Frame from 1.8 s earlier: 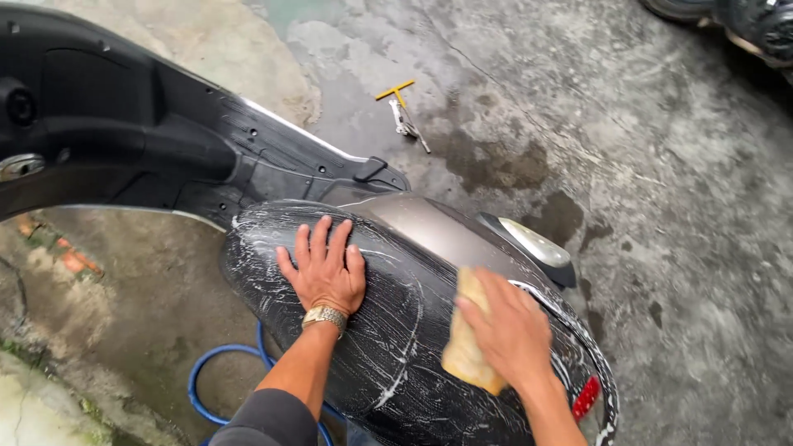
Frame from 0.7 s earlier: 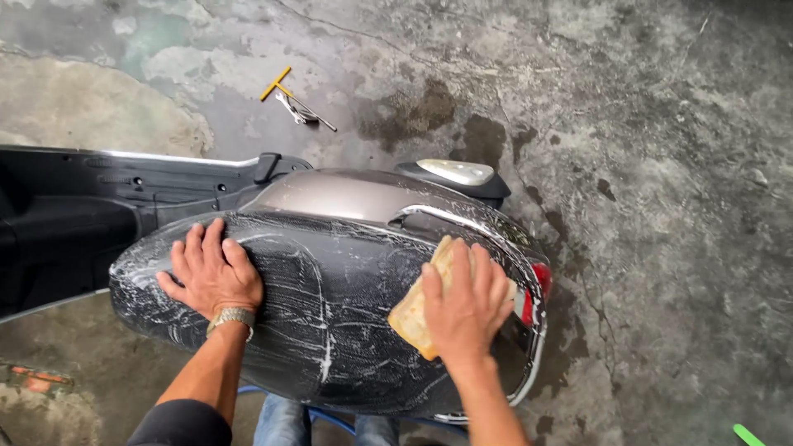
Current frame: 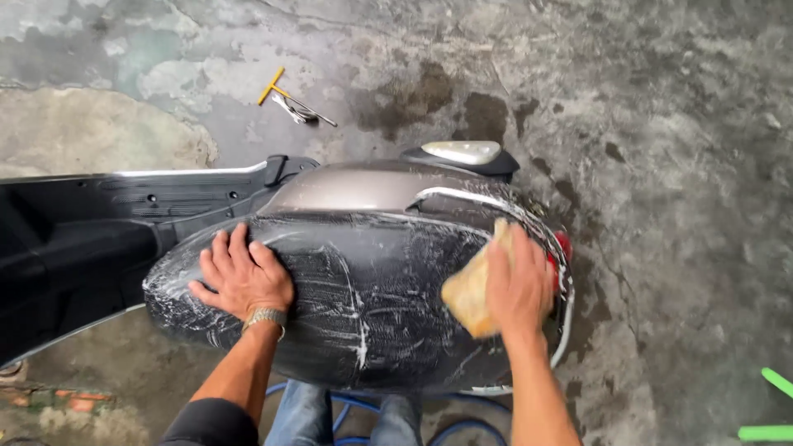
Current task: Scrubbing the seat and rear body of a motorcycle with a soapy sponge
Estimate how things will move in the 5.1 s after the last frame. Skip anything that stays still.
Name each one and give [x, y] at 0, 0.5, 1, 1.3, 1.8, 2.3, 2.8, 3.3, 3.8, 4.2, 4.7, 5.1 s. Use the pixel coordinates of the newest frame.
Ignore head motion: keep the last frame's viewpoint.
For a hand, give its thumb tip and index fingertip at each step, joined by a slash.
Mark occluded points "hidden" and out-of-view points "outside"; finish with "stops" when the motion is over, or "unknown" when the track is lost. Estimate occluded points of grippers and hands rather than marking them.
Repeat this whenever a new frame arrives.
yellow sponge: [488, 282] [450, 275] [393, 266] [395, 272] [371, 252] [361, 251] [305, 260] [284, 238] [237, 271] [219, 270] [198, 283] [173, 296]
left hand: [254, 249]/[239, 231] [254, 251]/[238, 232] [254, 250]/[236, 231] [391, 279]/[377, 243] [409, 240]/[381, 213] [394, 240]/[386, 210] [337, 253]/[322, 219] [309, 230]/[294, 203] [261, 261]/[238, 232] [240, 256]/[209, 237] [209, 267]/[185, 258] [198, 282]/[160, 265]
right hand: [495, 247]/[512, 235] [455, 247]/[482, 234] [381, 232]/[400, 219] [440, 253]/[452, 229] [462, 231]/[479, 229] [465, 230]/[479, 230] [464, 231]/[479, 231] [467, 228]/[482, 230] [467, 233]/[482, 235] [463, 231]/[478, 229] [468, 229]/[482, 229] [481, 229]/[488, 226]

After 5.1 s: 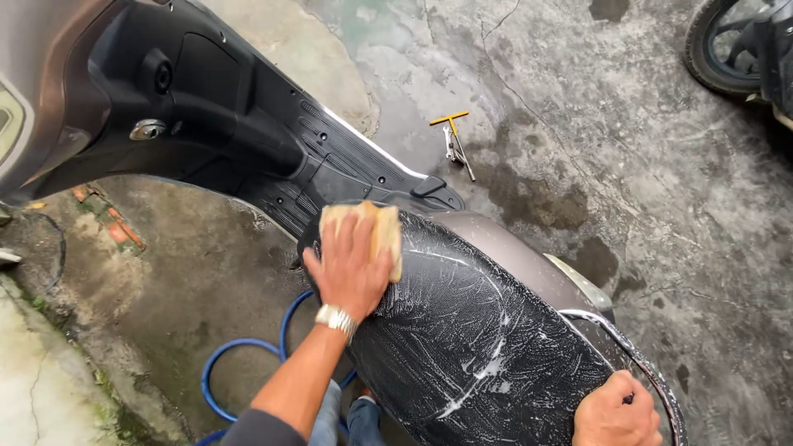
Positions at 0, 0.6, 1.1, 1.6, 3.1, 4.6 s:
yellow sponge: [362, 240] [345, 209] [344, 214] [324, 210] [358, 209] [379, 232]
left hand: [388, 245]/[371, 211] [352, 199]/[343, 190] [354, 210]/[336, 186] [324, 198]/[322, 199] [375, 211]/[366, 201] [402, 239]/[388, 211]

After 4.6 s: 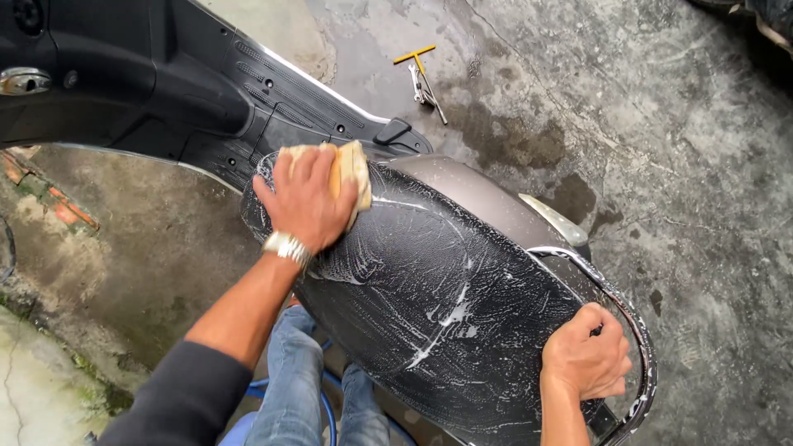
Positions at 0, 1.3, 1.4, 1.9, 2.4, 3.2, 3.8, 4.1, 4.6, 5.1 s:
yellow sponge: [330, 181] [419, 179] [474, 212] [361, 192] [345, 185] [339, 157] [335, 205] [326, 229] [306, 196] [270, 230]
left hand: [355, 186]/[339, 156] [441, 188]/[431, 162] [493, 227]/[482, 197] [388, 206]/[371, 161] [365, 201]/[347, 164] [341, 144]/[331, 134] [349, 190]/[325, 170] [359, 223]/[326, 186] [318, 200]/[271, 179] [256, 209]/[230, 207]

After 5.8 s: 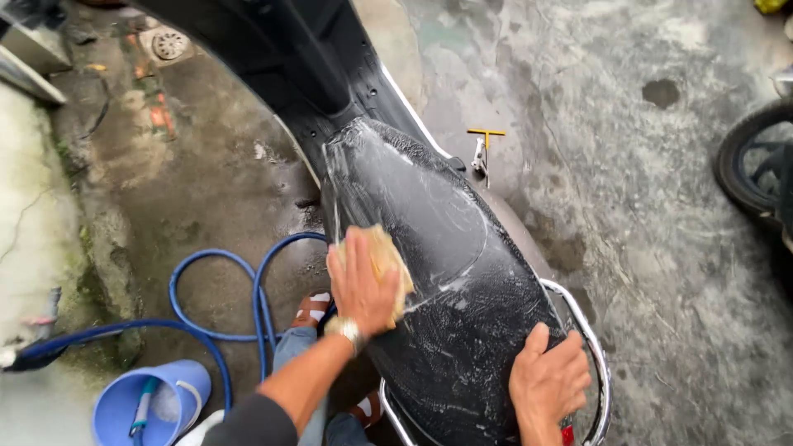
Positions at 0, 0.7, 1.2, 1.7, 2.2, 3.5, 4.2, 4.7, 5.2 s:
yellow sponge: [373, 275] [377, 284] [352, 277] [410, 369] [386, 345] [449, 439] [418, 364] [412, 377] [426, 417]
left hand: [391, 259]/[354, 230] [393, 266]/[356, 238] [354, 256]/[327, 254] [399, 347]/[353, 343] [376, 329]/[344, 326] [447, 422]/[394, 422] [436, 354]/[396, 316] [415, 359]/[367, 345] [425, 413]/[380, 401]
right hand: [545, 322]/[575, 330] [544, 320]/[577, 323] [545, 317]/[577, 320] [545, 325]/[567, 335] [543, 320]/[570, 328] [524, 314]/[561, 293] [525, 323]/[561, 299] [521, 324]/[554, 298] [527, 313]/[560, 292]

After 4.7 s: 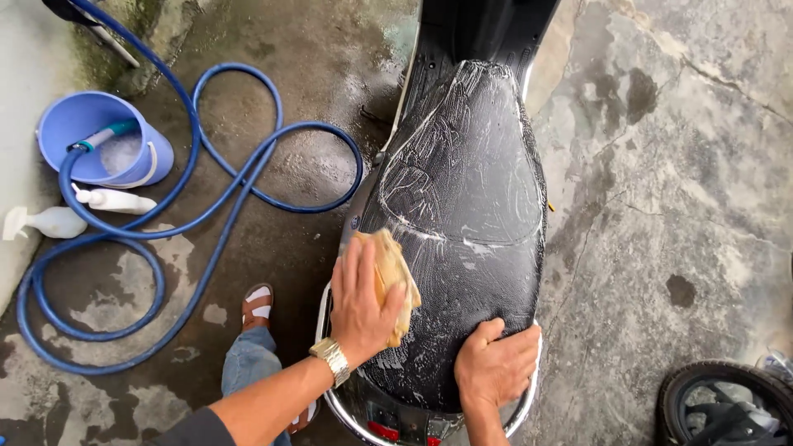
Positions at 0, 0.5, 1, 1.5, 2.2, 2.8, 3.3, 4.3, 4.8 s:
yellow sponge: [383, 285] [366, 323] [377, 332] [375, 308] [395, 273] [410, 315] [385, 335] [381, 353] [469, 369]
left hand: [398, 273]/[370, 230] [374, 317]/[338, 281] [386, 327]/[351, 287] [392, 309]/[365, 263] [414, 275]/[404, 227] [433, 325]/[423, 277] [408, 329]/[388, 292] [395, 350]/[357, 316] [495, 388]/[486, 343]
right hand: [498, 323]/[538, 328] [503, 322]/[540, 330] [506, 324]/[539, 331] [503, 326]/[540, 334] [502, 324]/[539, 329] [502, 324]/[542, 330] [501, 329]/[535, 338] [507, 329]/[545, 336] [505, 366]/[531, 344]

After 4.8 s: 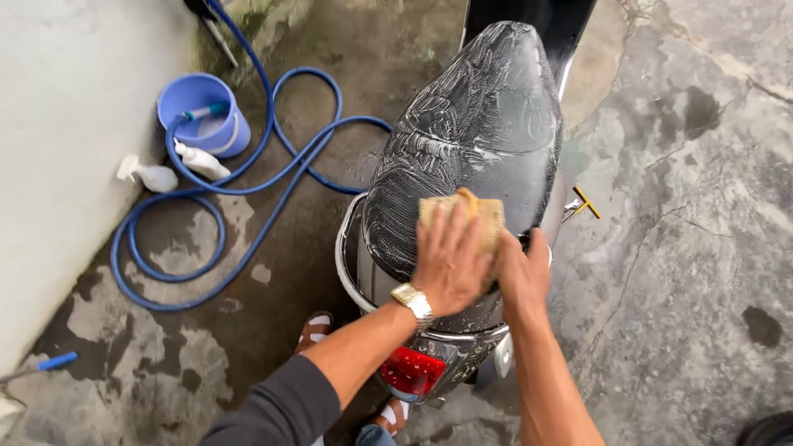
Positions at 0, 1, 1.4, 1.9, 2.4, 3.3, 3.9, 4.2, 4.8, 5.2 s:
yellow sponge: [463, 235] [548, 278] [542, 297] [538, 292] [532, 298] [545, 276] [537, 306] [526, 315] [536, 291] [503, 324]
left hand: [485, 251]/[481, 213] [534, 238]/[511, 184] [540, 232]/[511, 185] [537, 233]/[506, 188] [534, 231]/[509, 186] [536, 229]/[510, 186] [527, 229]/[508, 186] stops
right hand: [497, 234]/[528, 231] [540, 277]/[557, 265] [546, 291]/[541, 280] [553, 270]/[569, 269] [555, 272]/[559, 268] [559, 258]/[554, 257] [559, 284]/[554, 274] [545, 294]/[557, 284] [553, 270]/[563, 266] [531, 305]/[553, 307]

